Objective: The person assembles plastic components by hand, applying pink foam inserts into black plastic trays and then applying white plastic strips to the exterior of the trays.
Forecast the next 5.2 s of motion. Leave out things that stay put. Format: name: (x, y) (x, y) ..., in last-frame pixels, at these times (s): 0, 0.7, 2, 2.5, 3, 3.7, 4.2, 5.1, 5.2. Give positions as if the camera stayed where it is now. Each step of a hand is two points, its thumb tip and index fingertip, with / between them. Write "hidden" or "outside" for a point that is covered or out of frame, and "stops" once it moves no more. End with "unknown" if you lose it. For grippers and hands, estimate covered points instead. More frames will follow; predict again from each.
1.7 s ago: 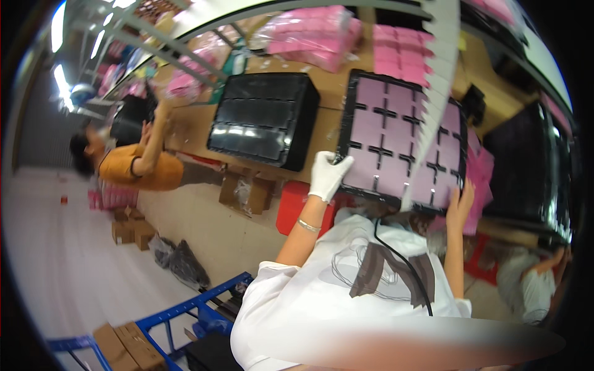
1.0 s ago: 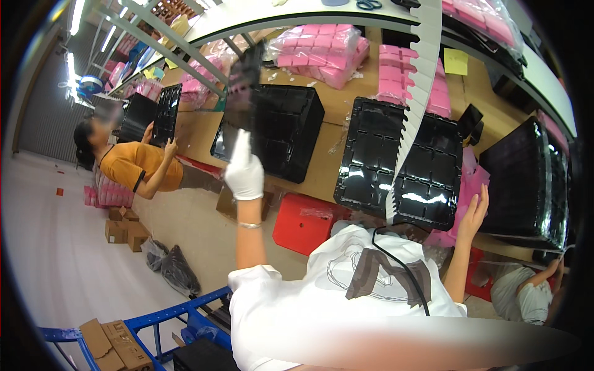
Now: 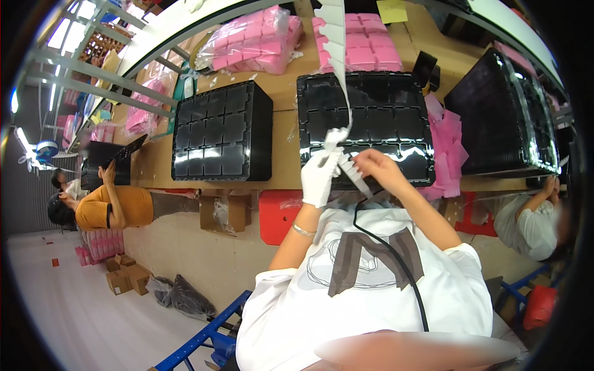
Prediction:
long white notched adhesive strip: (343, 83) (299, 94) (289, 113) (317, 98) (278, 83) (294, 84) (306, 83) (269, 55) (269, 55)
small white adhesive tab: hidden hidden hidden (306, 164) (319, 89) (319, 88) hidden hidden hidden
left hand: (336, 158)/(339, 157) (315, 178)/(316, 175) (301, 176)/(300, 174) (296, 161)/(300, 161) (287, 153)/(293, 153) (285, 154)/(290, 152) (305, 145)/(304, 144) (329, 140)/(329, 136) (329, 139)/(330, 136)
right hand: (360, 163)/(354, 162) (330, 185)/(331, 182) (323, 173)/(327, 171) (310, 169)/(313, 165) (318, 88)/(320, 86) (318, 86)/(322, 84) (328, 130)/(326, 130) (403, 88)/(406, 86) (403, 88)/(406, 86)

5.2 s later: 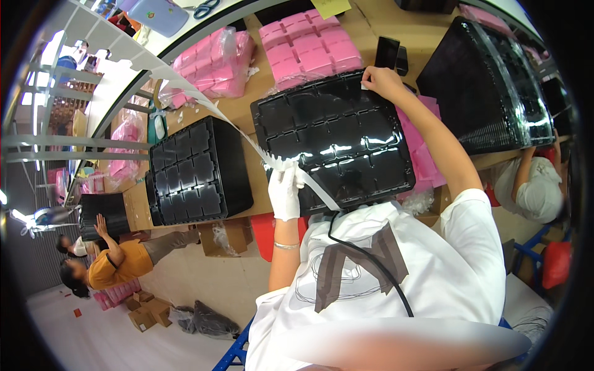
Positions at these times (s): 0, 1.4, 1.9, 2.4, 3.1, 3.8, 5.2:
long white notched adhesive strip: (204, 100) (246, 123) (219, 132) (250, 160) (209, 192) (221, 93) (221, 93)
left hand: (291, 167)/(291, 162) (320, 175)/(323, 172) (311, 181)/(313, 185) (316, 194)/(315, 193) (305, 227)/(301, 225) (224, 205)/(227, 201) outside
right hand: (364, 84)/(367, 82) (388, 180)/(389, 177) (392, 170)/(397, 167) (416, 181)/(417, 179) (455, 168)/(457, 166) outside outside

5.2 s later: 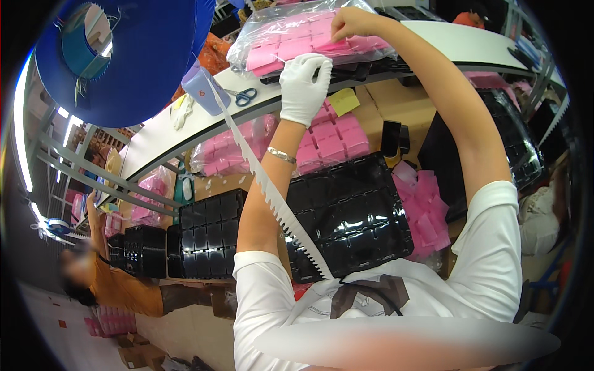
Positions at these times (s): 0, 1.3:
pink foam grid sheet: (306, 42) (329, 100)
left hand: (329, 65)/(328, 63) (266, 162)/(257, 140)
right hand: (341, 44)/(337, 38) (404, 97)/(393, 94)

